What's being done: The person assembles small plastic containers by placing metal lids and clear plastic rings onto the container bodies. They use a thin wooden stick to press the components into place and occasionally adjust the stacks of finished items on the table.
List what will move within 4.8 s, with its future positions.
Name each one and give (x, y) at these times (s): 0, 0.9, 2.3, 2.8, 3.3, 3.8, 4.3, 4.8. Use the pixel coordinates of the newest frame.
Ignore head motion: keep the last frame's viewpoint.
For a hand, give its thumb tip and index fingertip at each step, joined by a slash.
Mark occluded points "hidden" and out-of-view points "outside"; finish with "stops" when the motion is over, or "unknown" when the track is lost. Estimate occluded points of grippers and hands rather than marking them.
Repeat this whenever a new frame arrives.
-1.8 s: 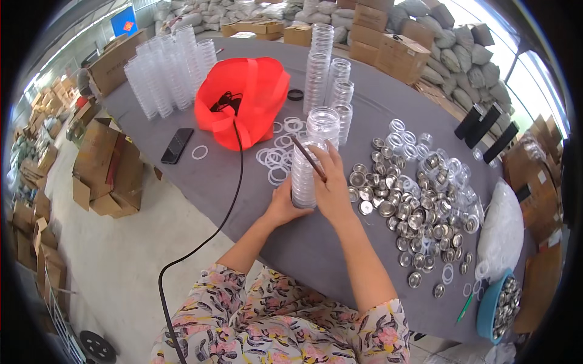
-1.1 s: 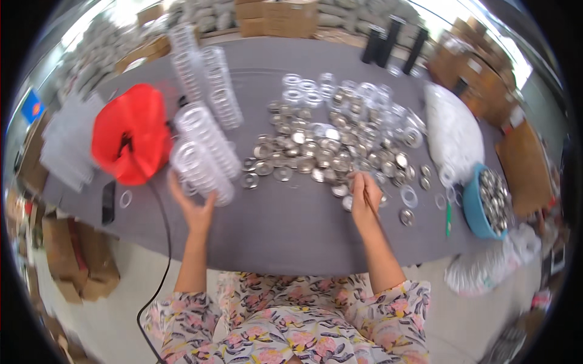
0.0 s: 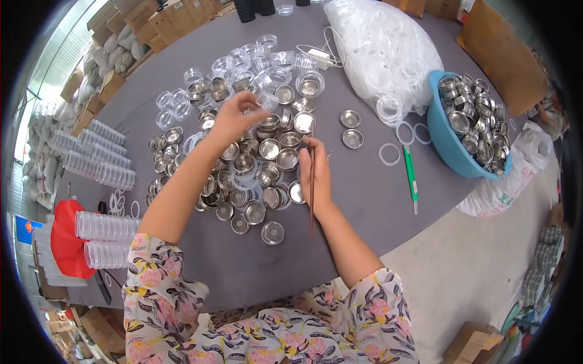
thin wooden stick: (312, 187) (320, 190) (262, 210) (275, 246) (269, 291) (269, 269) (342, 156) (335, 150)
clear plastic ring: (264, 100) (212, 249) stops
clear plastic ring: hidden hidden (213, 172) (198, 226) (185, 264) (193, 248) (188, 251) (188, 251)
clear plastic ring: hidden hidden (226, 163) (211, 215) (238, 258) (242, 249) stops
left hand: (265, 111)/(260, 102) (202, 220)/(202, 220) (226, 184)/(212, 137) (215, 239)/(197, 199) (197, 269)/(177, 245) (213, 265)/(188, 235) (216, 153)/(207, 118) (276, 49)/(270, 36)
right hand: (301, 152)/(307, 143) (303, 154)/(307, 146) (233, 169)/(236, 151) (220, 216)/(221, 210) (251, 271)/(246, 266) (253, 251)/(243, 239) (328, 134)/(327, 118) (320, 142)/(321, 125)

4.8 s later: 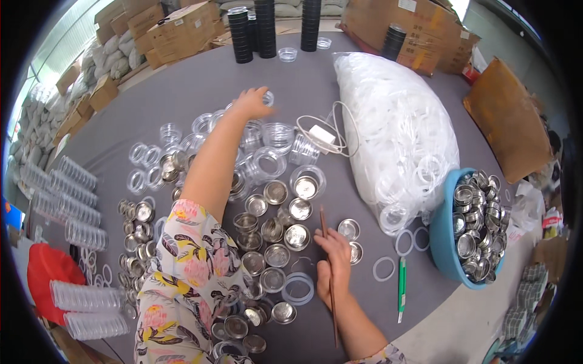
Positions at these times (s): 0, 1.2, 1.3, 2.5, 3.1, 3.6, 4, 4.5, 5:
thin wooden stick: (330, 273) (326, 273) (329, 289) outside (227, 352) (260, 318) (289, 264) outside outside
clear plastic ring: (229, 354) (229, 354) (229, 354) (229, 354) (223, 351) (198, 354) stops
clear plastic ring: hidden (181, 194) (172, 257) outside outside (161, 354) stops
clear plastic ring: hidden hidden (187, 279) outside outside (191, 358) (191, 358) (191, 358) (194, 352)
clear plastic ring: hidden hidden hidden hidden hidden hidden (275, 199) (228, 356) (222, 363)
left hand: (272, 110)/(266, 90) (196, 214)/(194, 200) (157, 252)/(168, 236) outside outside/(181, 349) (190, 359)/(158, 336) (185, 357)/(157, 334) (184, 358)/(156, 338) outside/(186, 349)
right hand: (315, 261)/(317, 239) (314, 242)/(317, 227) (326, 252)/(328, 240) outside (211, 361)/(214, 350) (243, 275)/(239, 272) (275, 215)/(269, 211) outside outside

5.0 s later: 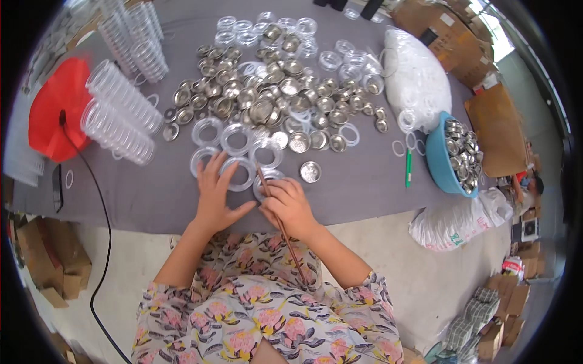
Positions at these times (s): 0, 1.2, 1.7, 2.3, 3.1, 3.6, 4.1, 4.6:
thin wooden stick: (281, 223) (355, 163) (306, 211) (315, 193) (372, 102) (326, 190) (314, 208) (336, 220)
clear plastic ring: hidden (322, 126) (291, 175) (291, 166) stops
clear plastic ring: hidden hidden hidden hidden (378, 80) (275, 155) (191, 204) (207, 196)
left hand: (252, 202)/(237, 163) (221, 198)/(206, 170) (226, 196)/(216, 167) (262, 203)/(239, 158) (251, 200)/(231, 164) (279, 183)/(274, 130) (203, 218)/(175, 196) (207, 163)/(195, 144)
right hand: (266, 209)/(267, 204) (337, 139)/(343, 139) (296, 203)/(296, 198) (307, 172)/(309, 168) (378, 75)/(384, 80) (271, 169)/(284, 149) (293, 184)/(308, 181) (326, 194)/(337, 195)

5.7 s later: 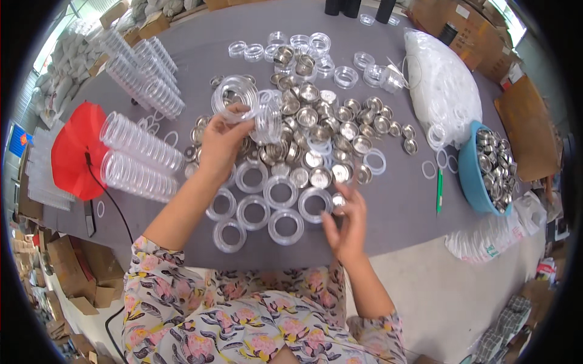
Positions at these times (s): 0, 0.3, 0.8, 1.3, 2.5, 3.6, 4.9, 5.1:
thin wooden stick: (343, 237) (297, 246) (334, 268) (324, 261) (382, 236) (294, 261) (270, 246) (267, 247)
clear plastic ring: (285, 227) (285, 227) (285, 227) (285, 227) (285, 227) (285, 227) (289, 216) (285, 214)
clear plastic ring: (235, 98) (239, 176) (205, 223) (203, 221) hidden (194, 197) stops
clear plastic ring: (267, 120) (274, 205) (324, 236) (318, 241) hidden (311, 233) stops
clear plastic ring: (237, 49) (237, 49) (237, 49) (237, 49) (236, 52) (235, 236) (201, 230) (197, 224)
clear plastic ring: (254, 53) (254, 53) (254, 53) (254, 53) (253, 56) (282, 252) (256, 238) (252, 237)
left hand: (250, 123)/(247, 109) (237, 205)/(242, 191) (184, 223)/(201, 230) (239, 257)/(214, 216) (250, 63)/(252, 49) (252, 254)/(254, 240) (236, 254)/(206, 218) (233, 249)/(201, 216)
right hand: (320, 213)/(336, 212) (277, 226)/(288, 227) (325, 253)/(326, 251) (304, 254)/(324, 240) (365, 237)/(371, 243) (270, 255)/(287, 250) (250, 253)/(264, 241) (249, 257)/(260, 245)

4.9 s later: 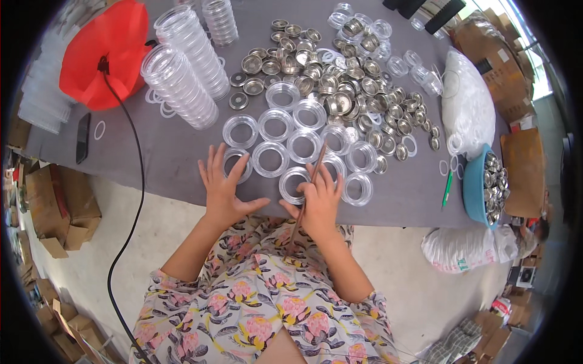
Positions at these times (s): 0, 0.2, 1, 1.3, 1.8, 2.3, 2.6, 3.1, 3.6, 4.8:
thin wooden stick: (307, 196) (307, 195) (391, 83) (431, 141) (379, 215) (398, 81) (371, 57) (369, 58) (385, 47) (402, 125)
clear plastic ring: (397, 66) (397, 66) (394, 67) (424, 100) (378, 185) stops
round metal lid: hidden hidden (369, 43) (369, 43) (369, 43) (369, 43) (359, 39) (364, 46) (361, 54) hidden
left hand: (264, 200)/(245, 153) (264, 193)/(240, 150) (246, 200)/(227, 169) (241, 198)/(224, 168) (242, 194)/(235, 164) (249, 201)/(235, 172) (249, 204)/(234, 175) (247, 205)/(236, 174) (254, 206)/(239, 172) (254, 204)/(223, 164)
right hand: (283, 201)/(302, 190) (284, 204)/(301, 192) (394, 77)/(396, 74) (425, 119)/(428, 117) (374, 209)/(379, 207) (389, 71)/(395, 65) (367, 50)/(371, 45) (363, 57)/(369, 48) (384, 41)/(397, 50) (362, 97)/(382, 98)

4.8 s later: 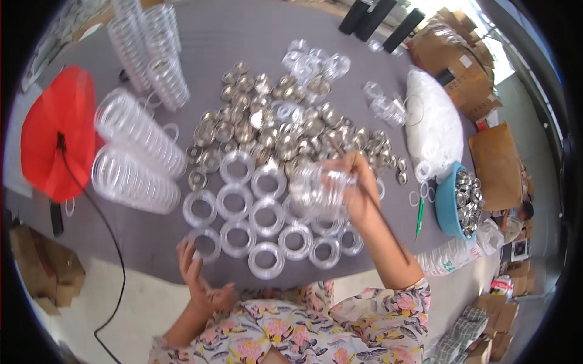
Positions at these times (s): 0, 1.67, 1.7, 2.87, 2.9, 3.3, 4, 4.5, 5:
thin wooden stick: (369, 198) (340, 277) (336, 276) (328, 279) (329, 279) (337, 277) (344, 270) (324, 256) (356, 255)
clear plastic ring: (237, 238) (237, 238) (237, 238) (237, 238) (237, 238) (237, 238) (237, 238) (237, 238) (240, 210)
clear plastic ring: (324, 252) (323, 256) (322, 256) (324, 251) (324, 251) (326, 250) (326, 249) (324, 241) (326, 240)
clear plastic ring: (350, 240) (350, 240) (350, 240) (350, 240) (350, 240) (350, 240) (351, 238) (351, 232) (357, 223)
clear plastic ring: (330, 191) (242, 276) (232, 277) (226, 266) (226, 266) (226, 266) (226, 266) (223, 252) (227, 243)
clear plastic ring: (308, 189) (230, 275) (224, 275) (165, 268) (165, 267) (177, 260) (176, 257) (188, 231) (192, 222)
left hand: (233, 284)/(197, 255) (240, 299)/(232, 292) (232, 298)/(223, 291) (176, 279)/(158, 254) (174, 278)/(159, 251) (196, 268)/(181, 227) (224, 284)/(186, 250) (245, 262)/(216, 226) (245, 246)/(238, 216)
right hand: (326, 175)/(346, 169) (316, 267)/(331, 260) (313, 267)/(328, 261) (315, 263)/(327, 263) (315, 263)/(327, 263) (324, 264)/(336, 264) (310, 275)/(340, 254) (292, 259)/(324, 239) (340, 248)/(354, 233)

